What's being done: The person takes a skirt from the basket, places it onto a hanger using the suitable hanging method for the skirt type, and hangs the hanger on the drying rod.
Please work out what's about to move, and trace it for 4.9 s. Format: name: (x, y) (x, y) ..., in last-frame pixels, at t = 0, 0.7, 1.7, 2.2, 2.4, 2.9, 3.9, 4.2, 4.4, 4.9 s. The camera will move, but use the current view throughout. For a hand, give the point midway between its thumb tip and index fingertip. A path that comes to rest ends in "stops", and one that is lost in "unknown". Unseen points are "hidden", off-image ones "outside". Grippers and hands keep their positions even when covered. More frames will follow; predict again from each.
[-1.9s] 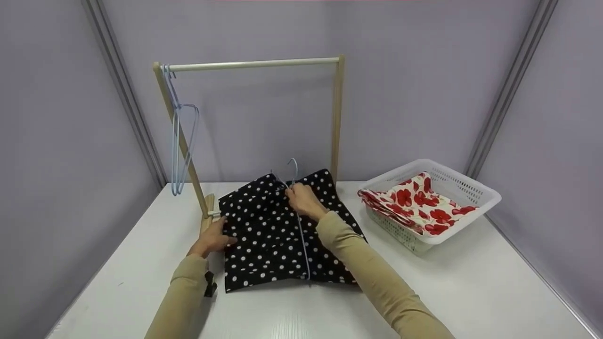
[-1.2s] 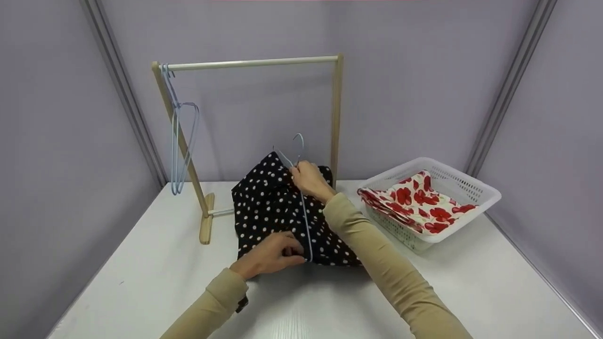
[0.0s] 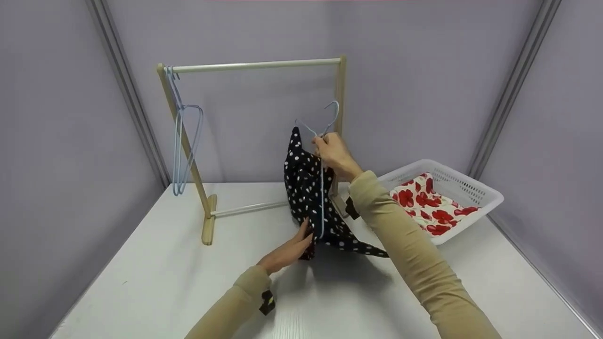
black polka-dot skirt: (311, 200) (316, 200) (312, 196) (315, 198) (314, 194) (317, 210) (306, 205) (301, 203) (295, 199) (271, 193)
light blue wire hanger: (321, 168) (323, 166) (322, 164) (323, 164) (320, 163) (313, 153) (283, 141) (275, 137) (268, 134) (243, 129)
left hand: (309, 224) (323, 221) (315, 220) (322, 216) (321, 205) (311, 190) (281, 175) (271, 171) (263, 169) (240, 162)
right hand: (311, 143) (317, 142) (312, 144) (314, 145) (311, 148) (304, 151) (315, 200) (325, 203) (333, 211) (339, 220)

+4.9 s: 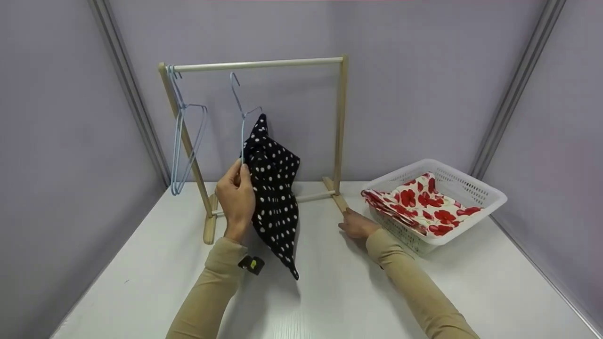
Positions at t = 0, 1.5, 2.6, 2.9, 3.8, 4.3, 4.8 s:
black polka-dot skirt: (272, 192) (244, 172) (244, 173) (244, 175) (239, 182) (241, 185) (233, 180)
light blue wire hanger: (244, 128) (207, 109) (205, 109) (205, 112) (199, 121) (201, 127) (208, 133)
left hand: (241, 161) (208, 143) (206, 144) (205, 143) (199, 140) (210, 156) (224, 185)

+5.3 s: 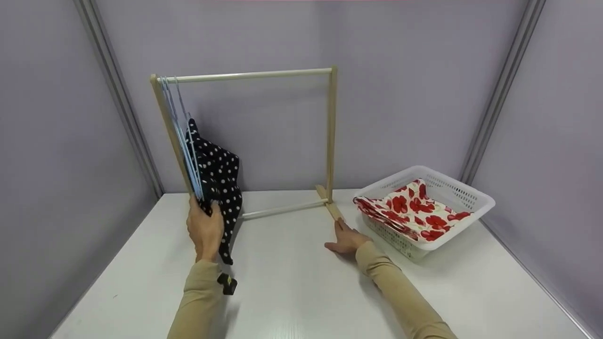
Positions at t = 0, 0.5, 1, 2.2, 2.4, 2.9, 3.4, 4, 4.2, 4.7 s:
white skirt with red flowers: (413, 213) (413, 213) (413, 213) (413, 213) (413, 213) (418, 210) (420, 208) (396, 204) (390, 202) (386, 204)
left hand: (203, 195) (212, 199) (223, 202) (271, 218) (276, 220) (286, 226) (291, 226) (299, 225) (302, 222) (310, 214)
right hand: (331, 233) (331, 233) (331, 233) (343, 217) (356, 206) (373, 215) (382, 209) (380, 188) (373, 186) (357, 188)

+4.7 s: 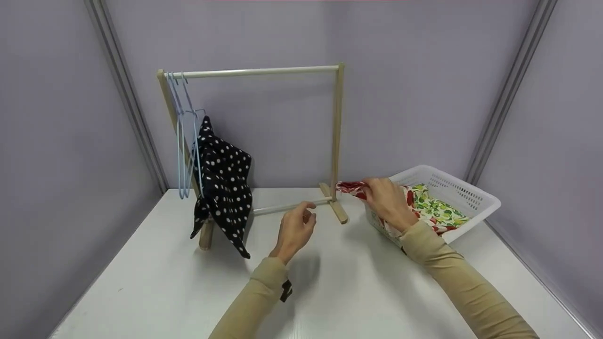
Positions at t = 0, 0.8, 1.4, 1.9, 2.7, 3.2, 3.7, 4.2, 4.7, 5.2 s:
white skirt with red flowers: (391, 202) (382, 211) (369, 217) (359, 223) (343, 242) (339, 244) (333, 248) (325, 242) (310, 238) (309, 249)
left hand: (315, 211) (329, 204) (313, 209) (289, 227) (288, 259) (288, 266) (287, 251) (259, 215) (237, 199) (246, 206)
right hand: (362, 187) (335, 208) (339, 237) (321, 257) (322, 271) (340, 254) (344, 245) (355, 194) (329, 173) (326, 218)

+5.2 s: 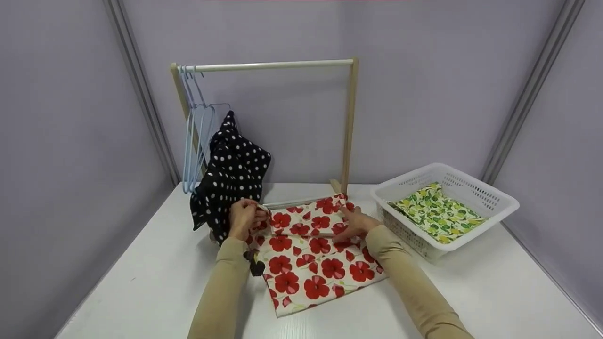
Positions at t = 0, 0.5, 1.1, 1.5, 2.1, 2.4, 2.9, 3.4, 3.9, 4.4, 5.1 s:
left hand: (254, 203) (252, 204) (249, 200) (262, 221) (265, 237) (266, 239) (263, 236) (267, 234) (256, 193) (210, 166) (185, 159)
right hand: (335, 222) (338, 231) (332, 190) (328, 233) (327, 241) (320, 252) (311, 268) stops

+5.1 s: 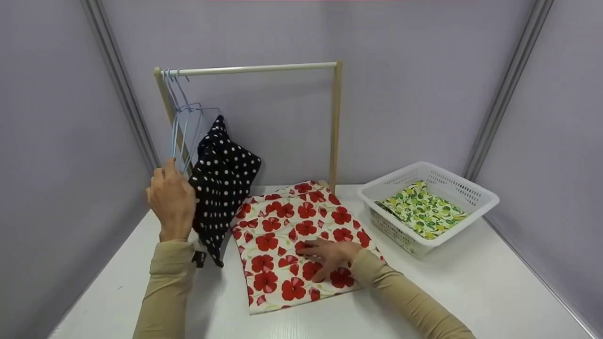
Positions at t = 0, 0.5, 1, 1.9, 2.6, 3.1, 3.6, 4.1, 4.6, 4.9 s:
light blue wire hanger: (176, 136) (172, 129) (169, 123) (166, 130) (160, 140) (143, 147) (148, 147) (243, 166) (258, 196) (264, 211)
left hand: (175, 166) (163, 156) (157, 157) (159, 176) (153, 206) (129, 220) (128, 221) (192, 209) (231, 221) (243, 224)

